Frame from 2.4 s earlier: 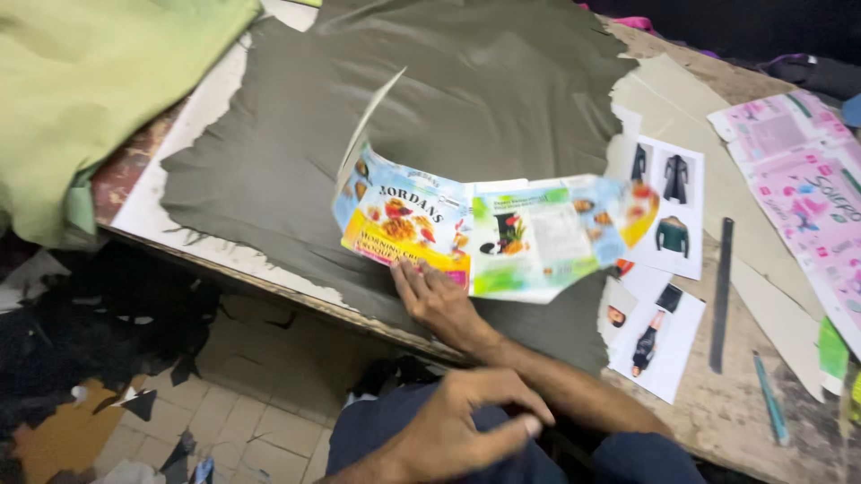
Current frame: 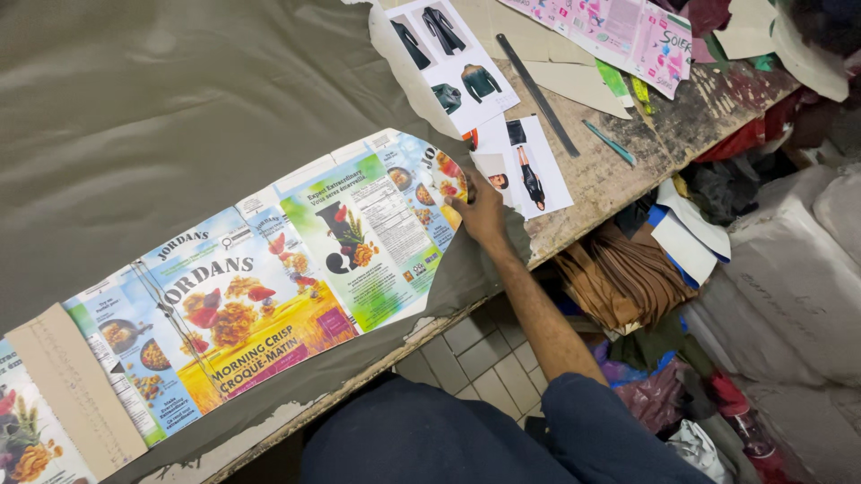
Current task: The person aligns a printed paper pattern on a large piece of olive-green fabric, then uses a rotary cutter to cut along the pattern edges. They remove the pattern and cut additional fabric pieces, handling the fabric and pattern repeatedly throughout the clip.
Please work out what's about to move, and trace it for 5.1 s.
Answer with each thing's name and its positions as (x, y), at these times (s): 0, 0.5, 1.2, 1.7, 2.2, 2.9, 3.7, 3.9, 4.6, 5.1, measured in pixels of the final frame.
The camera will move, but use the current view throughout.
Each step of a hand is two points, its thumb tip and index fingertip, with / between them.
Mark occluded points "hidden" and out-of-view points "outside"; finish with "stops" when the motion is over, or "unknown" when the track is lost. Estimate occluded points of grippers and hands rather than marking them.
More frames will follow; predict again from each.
Jordans cereal-box pattern: (235, 307) (260, 297) (291, 291) (300, 275) (305, 269) (303, 271) (246, 295) (231, 306) (206, 307) (220, 288)
olive-green leather hide: (175, 134) (175, 134) (171, 135) (132, 145) (145, 139) (153, 147) stops
left hand: (114, 451)/(79, 443) (278, 335)/(259, 312) (448, 190)/(435, 188) (477, 186)/(451, 176) (475, 185)/(456, 159) (463, 194)/(445, 166) outside (43, 477)/outside outside outside
right hand: (448, 199)/(460, 171) (457, 224)/(458, 186) (478, 220)/(465, 187) (489, 154)/(473, 126) (482, 137)/(495, 140) (458, 177)/(443, 162) (442, 196)/(423, 143) (439, 196)/(418, 145) (427, 184)/(409, 153) (418, 204)/(409, 161)

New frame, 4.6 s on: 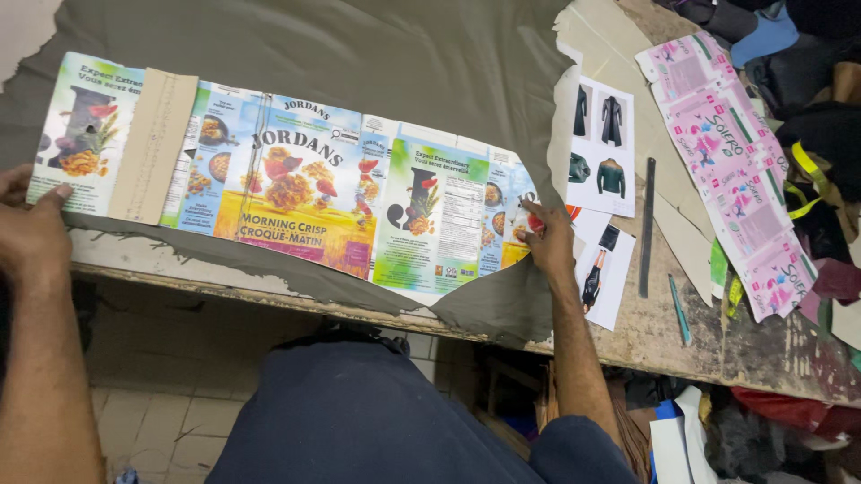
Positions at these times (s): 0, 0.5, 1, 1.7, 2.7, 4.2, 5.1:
Jordans cereal-box pattern: (296, 188) (316, 183) (314, 180) (314, 180) (304, 184) (299, 175) (299, 196)
olive-green leather hide: (323, 60) (323, 60) (323, 60) (350, 41) (376, 54) stops
left hand: (65, 194)/(39, 179) (78, 186)/(48, 168) (44, 70)/outside (18, 29)/(7, 37) (90, 112)/(67, 107) (6, 174)/outside unknown
right hand: (519, 235)/(526, 200) (500, 244)/(520, 207) (494, 242)/(496, 184) (486, 257)/(476, 190) (487, 247)/(479, 180) (494, 245)/(482, 174) (493, 269)/(533, 220)

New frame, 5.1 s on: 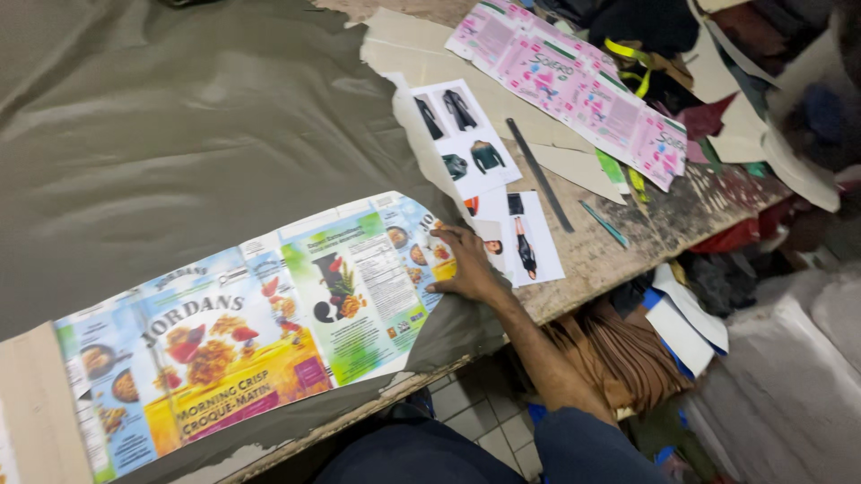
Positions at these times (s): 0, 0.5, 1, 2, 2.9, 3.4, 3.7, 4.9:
olive-green leather hide: (175, 155) (175, 155) (175, 155) (271, 167) (175, 197) stops
teal utility knife: (604, 223) (604, 223) (604, 223) (604, 223) (600, 220) (493, 279) (438, 268) outside
right hand: (431, 291)/(435, 232) (436, 298)/(444, 235) (589, 220)/(595, 206) (552, 284)/(540, 270) (613, 215)/(614, 208) (510, 282)/(490, 264) (457, 281)/(432, 266) outside

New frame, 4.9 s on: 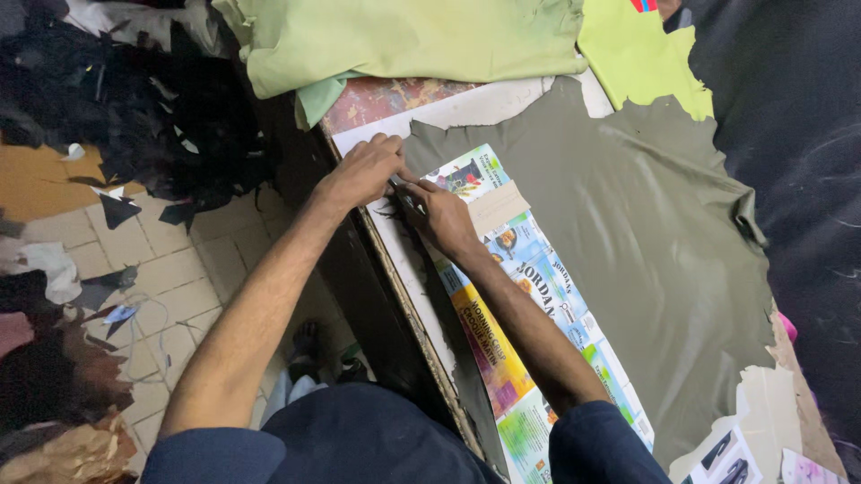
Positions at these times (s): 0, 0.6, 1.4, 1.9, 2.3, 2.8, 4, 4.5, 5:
teal utility knife: (410, 199) (421, 226) (457, 312) (481, 466) (472, 433) outside outside outside (602, 442)
left hand: (390, 190)/(412, 177) (378, 192)/(393, 177) (410, 199)/(392, 178) (420, 217)/(388, 151) (424, 221)/(396, 161) (419, 238)/(401, 191) (545, 472)/(562, 455) outside/(608, 466) outside/(609, 482)
right hand: (408, 211)/(402, 188) (422, 245)/(414, 222) (454, 335)/(449, 312) outside/(497, 466) outside/(489, 464) outside outside outside (642, 482)/(650, 471)

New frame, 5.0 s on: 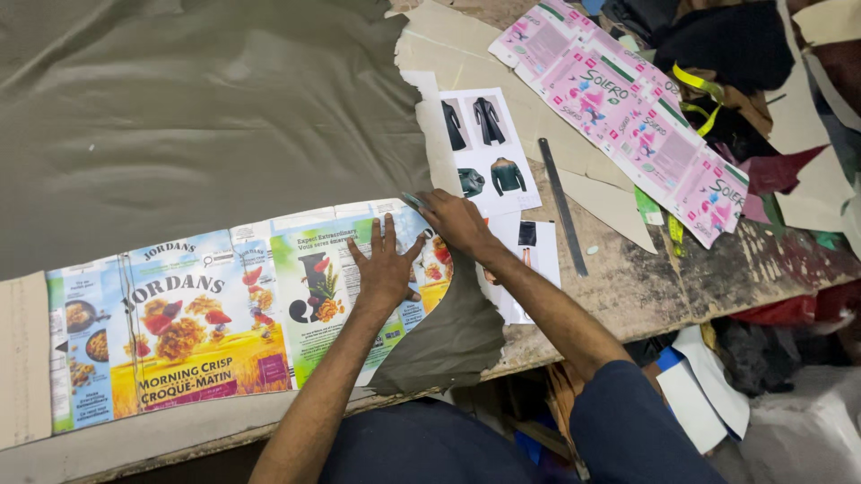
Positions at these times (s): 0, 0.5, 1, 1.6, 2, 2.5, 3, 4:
teal utility knife: (418, 206) (422, 213) (462, 262) (431, 337) (377, 371) (401, 419) (473, 259) outside
left hand: (418, 302)/(424, 237) (419, 306)/(428, 242) (421, 304)/(429, 247) (414, 314)/(448, 273) (411, 324)/(446, 272) (408, 322)/(447, 269) (394, 317)/(420, 259) outside
right hand: (424, 212)/(421, 197) (421, 220)/(411, 203) (457, 267)/(453, 245) (429, 309)/(446, 291) (375, 358)/(400, 339) (393, 416)/(402, 386) (478, 266)/(482, 251) outside

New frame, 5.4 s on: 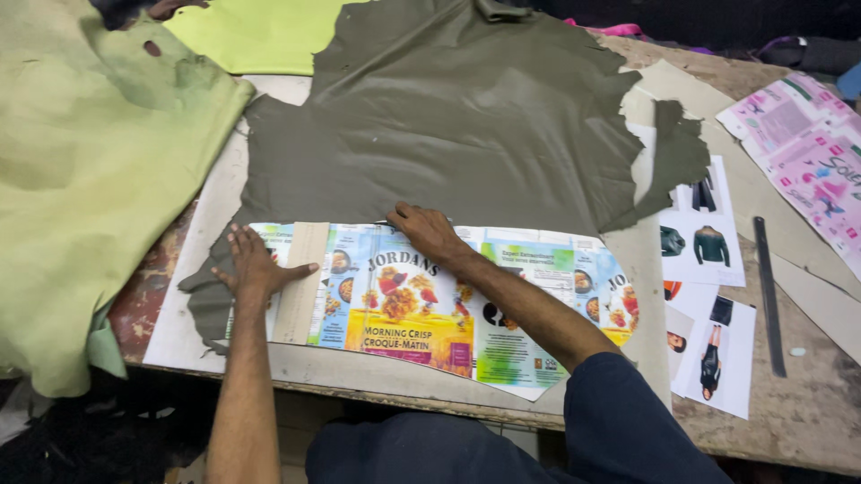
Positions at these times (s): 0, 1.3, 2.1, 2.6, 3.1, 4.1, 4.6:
Jordans cereal-box pattern: (410, 302) (410, 302) (410, 302) (410, 302) (410, 302) (410, 302) (389, 281)
olive-green leather hide: (437, 128) (437, 128) (373, 116) (225, 132) (225, 132) (321, 117) (362, 99)
teal utility knife: (391, 223) (678, 295) (215, 264) (210, 243) (212, 248) (173, 382) (543, 306)
left hand: (317, 272)/(245, 228) (269, 255)/(231, 238) (224, 202)/(218, 193) (214, 227)/(224, 198) (227, 243)/(239, 215) (194, 267)/(185, 260) (218, 267)/(180, 244)
right hand: (403, 229)/(394, 220) (679, 319)/(682, 298) (208, 269)/(218, 248) (205, 250)/(212, 229) (205, 259)/(215, 237) (163, 378)/(185, 354) (529, 316)/(546, 307)

